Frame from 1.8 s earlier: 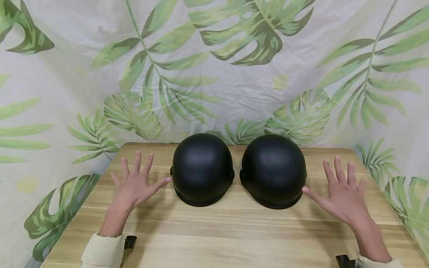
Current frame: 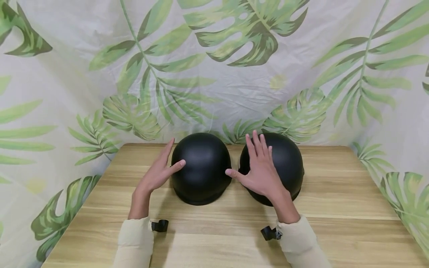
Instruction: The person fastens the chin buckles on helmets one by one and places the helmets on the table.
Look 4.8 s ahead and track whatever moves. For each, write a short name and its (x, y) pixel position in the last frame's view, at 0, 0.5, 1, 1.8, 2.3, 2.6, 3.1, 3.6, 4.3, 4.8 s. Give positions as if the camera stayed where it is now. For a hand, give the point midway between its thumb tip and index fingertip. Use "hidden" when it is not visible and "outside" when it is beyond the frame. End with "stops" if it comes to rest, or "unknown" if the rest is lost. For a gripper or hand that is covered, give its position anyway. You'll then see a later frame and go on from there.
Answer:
black helmet: (201, 168) (201, 168) (201, 168) (201, 169) (201, 168) (197, 166) (194, 165) (191, 164) stops
left hand: (172, 149) (170, 147) (169, 153) (170, 158) (169, 156) (167, 151) (163, 149) (163, 148) (162, 146) (156, 142)
right hand: (230, 152) (217, 151) (215, 154) (216, 158) (215, 158) (214, 158) stops

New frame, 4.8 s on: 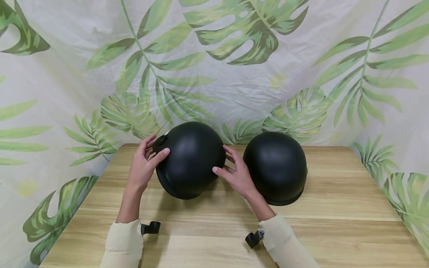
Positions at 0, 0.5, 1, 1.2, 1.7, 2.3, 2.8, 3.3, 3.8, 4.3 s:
black helmet: (190, 160) (190, 159) (192, 159) (194, 161) (197, 161) (201, 160) (205, 160) (204, 160) (202, 161) (202, 164)
left hand: (155, 141) (157, 139) (161, 139) (166, 138) (176, 141) (188, 145) (174, 143) (166, 148) stops
right hand: (211, 156) (210, 159) (210, 158) (209, 159) (209, 155) (210, 156) (220, 148) (223, 147) (226, 152) (225, 160)

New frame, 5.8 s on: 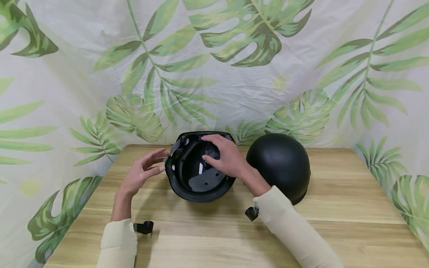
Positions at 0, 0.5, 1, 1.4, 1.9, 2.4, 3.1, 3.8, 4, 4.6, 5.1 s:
left hand: (158, 157) (164, 160) (164, 157) (159, 148) (165, 144) (166, 142) (185, 145) (188, 146) (187, 146) (187, 146) (190, 151)
right hand: (195, 147) (201, 157) (205, 161) (204, 158) (206, 153) (212, 151) (215, 151) (215, 151) (218, 145) (221, 148) (215, 151)

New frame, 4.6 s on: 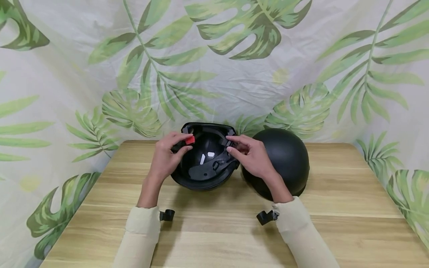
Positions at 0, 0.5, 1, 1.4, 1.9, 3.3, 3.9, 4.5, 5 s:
left hand: (185, 142) (187, 147) (190, 149) (192, 149) (194, 152) (193, 157) (192, 157) (180, 149) (171, 146)
right hand: (219, 144) (213, 146) (208, 148) (205, 148) (203, 149) (203, 156) (203, 156) (223, 148) (226, 153)

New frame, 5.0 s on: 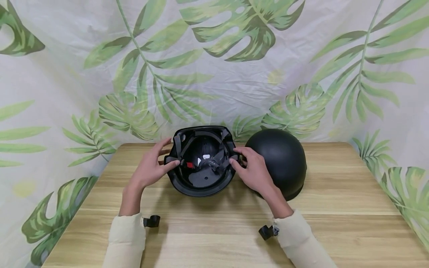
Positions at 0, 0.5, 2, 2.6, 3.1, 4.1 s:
left hand: (168, 149) (167, 148) (159, 146) (162, 147) stops
right hand: (224, 154) (222, 156) (216, 165) (215, 169) stops

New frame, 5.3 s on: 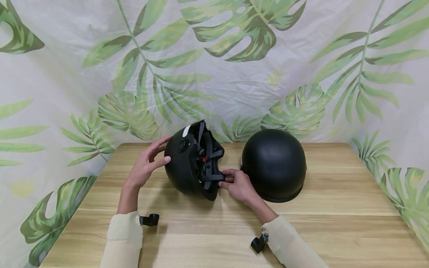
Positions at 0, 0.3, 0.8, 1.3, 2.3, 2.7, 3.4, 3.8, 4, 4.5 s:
right hand: (213, 177) (213, 169) (202, 146) (184, 141) (184, 143) (191, 140) (209, 138) (211, 141) (212, 142) (217, 144)

